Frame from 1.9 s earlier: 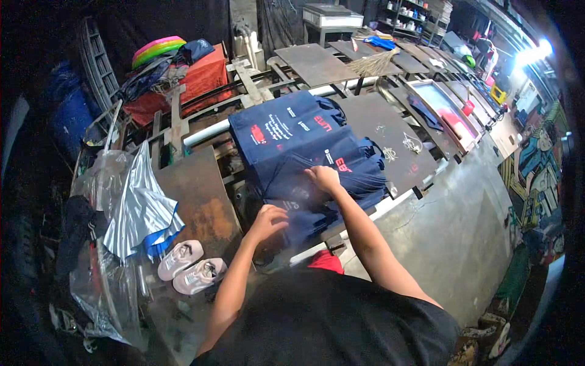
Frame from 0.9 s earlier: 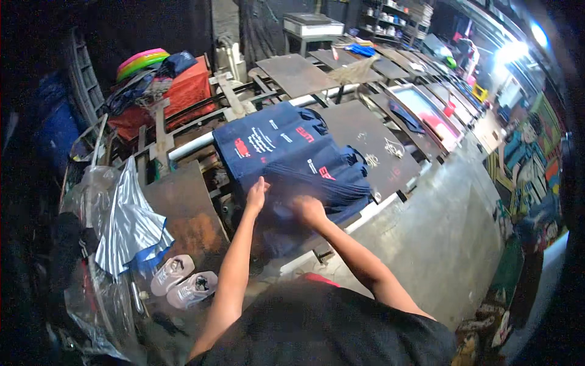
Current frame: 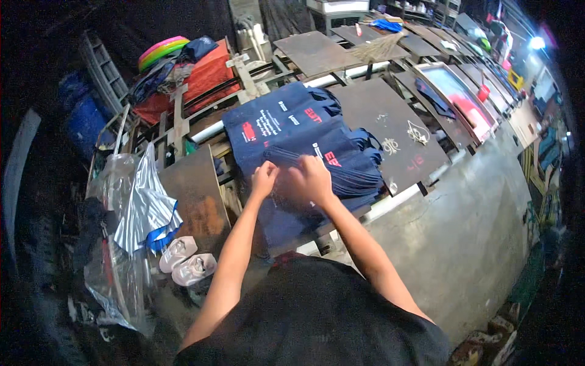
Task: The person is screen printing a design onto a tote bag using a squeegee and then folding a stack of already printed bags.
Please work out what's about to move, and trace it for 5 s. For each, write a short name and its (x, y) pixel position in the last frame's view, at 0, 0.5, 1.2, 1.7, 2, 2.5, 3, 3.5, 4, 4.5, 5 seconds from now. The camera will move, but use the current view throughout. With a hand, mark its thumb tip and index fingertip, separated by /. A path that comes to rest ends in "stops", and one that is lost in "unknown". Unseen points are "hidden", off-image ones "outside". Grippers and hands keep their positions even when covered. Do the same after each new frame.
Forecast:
left hand: (277, 169)/(274, 169) (272, 163)/(274, 166) (272, 196)/(271, 192) (274, 165)/(275, 165) (241, 166)/(252, 163) (272, 217)/(270, 211) (281, 170)/(280, 171) (264, 197)/(268, 193) (275, 190)/(272, 186) (280, 169)/(276, 168) (272, 230)/(272, 219)
right hand: (291, 170)/(301, 161) (289, 211)/(295, 206) (297, 166)/(305, 168) (294, 220)/(300, 216) (291, 183)/(298, 186) (292, 168)/(301, 171) (290, 223)/(299, 220) (295, 169)/(305, 172) (297, 165)/(306, 171) (293, 214)/(298, 210) (294, 166)/(300, 170)

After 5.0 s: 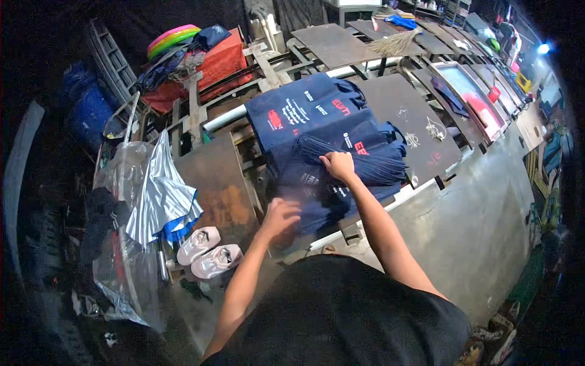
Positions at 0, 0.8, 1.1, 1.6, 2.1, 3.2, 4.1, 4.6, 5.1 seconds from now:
left hand: (298, 220)/(298, 210) (302, 160)/(300, 160) (288, 171)/(287, 169) (301, 177)/(299, 172) (305, 163)/(304, 162) (308, 157)/(303, 159) (302, 196)/(300, 193) (309, 155)/(305, 156) (310, 156)/(305, 159)
right hand: (319, 157)/(325, 161) (316, 207)/(324, 201) (321, 164)/(326, 164) (320, 155)/(328, 160) (315, 211)/(321, 203) (316, 195)/(325, 188) (318, 154)/(324, 159) (314, 221)/(320, 213) (313, 219)/(319, 209)

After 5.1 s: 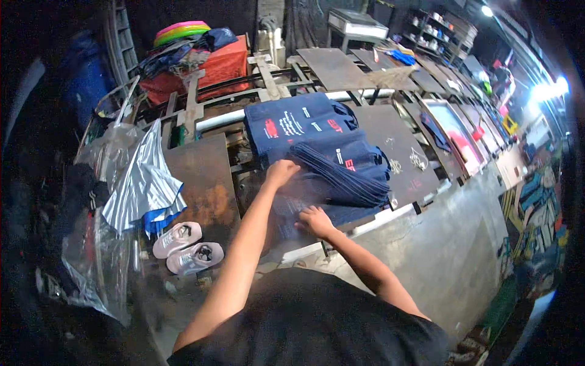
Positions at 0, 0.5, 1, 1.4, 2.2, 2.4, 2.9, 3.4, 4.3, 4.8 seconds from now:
left hand: (300, 166)/(294, 169) (289, 221)/(287, 211) (300, 174)/(298, 172) (297, 170)/(294, 170) (287, 219)/(285, 213) (295, 183)/(292, 181) (299, 167)/(293, 170) (285, 231)/(283, 221) (295, 175)/(288, 175) (292, 220)/(291, 214)
right hand: (296, 227)/(302, 219) (306, 167)/(315, 175) (313, 165)/(318, 176) (296, 229)/(303, 224) (306, 169)/(313, 176) (310, 168)/(316, 176) (297, 228)/(301, 223) (311, 169)/(316, 174) (301, 200)/(308, 200) (310, 176)/(316, 179)

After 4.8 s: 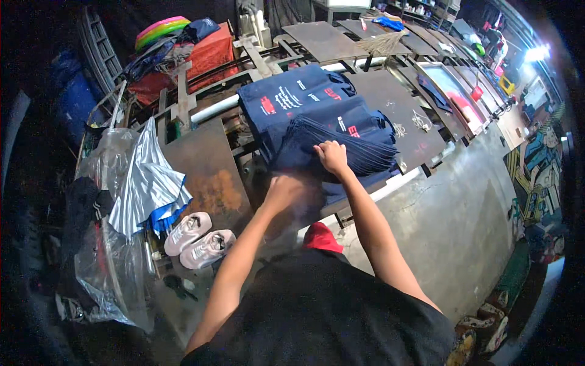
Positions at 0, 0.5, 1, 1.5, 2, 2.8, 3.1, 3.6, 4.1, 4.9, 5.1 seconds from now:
left hand: (302, 195)/(300, 189) (303, 147)/(298, 149) (299, 170)/(295, 161) (301, 160)/(295, 158) (299, 150)/(290, 150) (296, 168)/(292, 163) (303, 155)/(296, 151) (297, 154)/(294, 154) (302, 168)/(297, 166) (297, 163)/(292, 157) (296, 208)/(294, 192)
right hand: (315, 148)/(321, 151) (304, 206)/(308, 198) (312, 147)/(320, 153) (315, 153)/(321, 156) (304, 198)/(306, 194) (311, 154)/(313, 160) (306, 208)/(311, 197) (314, 159)/(321, 159) (323, 147)/(328, 154) (309, 161)/(314, 159) (305, 147)/(311, 149)

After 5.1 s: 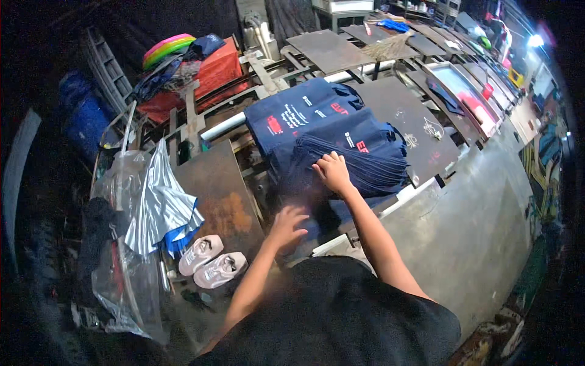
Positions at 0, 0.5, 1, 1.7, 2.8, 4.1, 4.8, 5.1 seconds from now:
left hand: (307, 228)/(305, 212) (308, 175)/(304, 175) (312, 165)/(309, 166) (305, 217)/(301, 211) (305, 234)/(303, 220) (311, 226)/(311, 218) (316, 168)/(313, 166) (306, 183)/(304, 175)
right hand: (314, 166)/(321, 168) (316, 168)/(321, 167) (318, 219)/(321, 215) (322, 171)/(327, 171) (318, 170)/(323, 172) (320, 168)/(325, 170) (312, 230)/(316, 223) (319, 182)/(325, 179)

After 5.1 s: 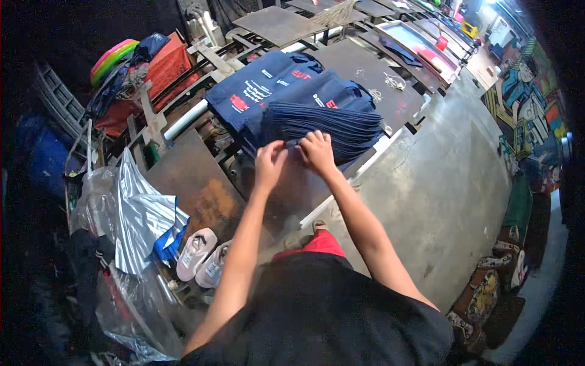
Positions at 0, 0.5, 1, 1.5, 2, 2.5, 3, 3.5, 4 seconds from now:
stack of navy printed tote bags: (320, 130) (324, 131) (320, 132) (320, 130) (321, 133) (319, 130) (318, 135) (318, 145) (324, 128)
left hand: (285, 151)/(282, 144) (290, 167)/(287, 166) (288, 144)/(282, 139) (296, 198)/(293, 190) (295, 144)/(287, 141) (297, 193)/(293, 188) (260, 137)/(258, 135) (278, 114)/(260, 105) (288, 166)/(286, 168)
right hand: (297, 148)/(302, 144) (305, 137)/(310, 145) (304, 191)/(307, 188) (302, 141)/(307, 142) (296, 201)/(301, 190) (296, 142)/(306, 141) (313, 184)/(321, 186) (332, 201)/(336, 202) (365, 146)/(368, 144)

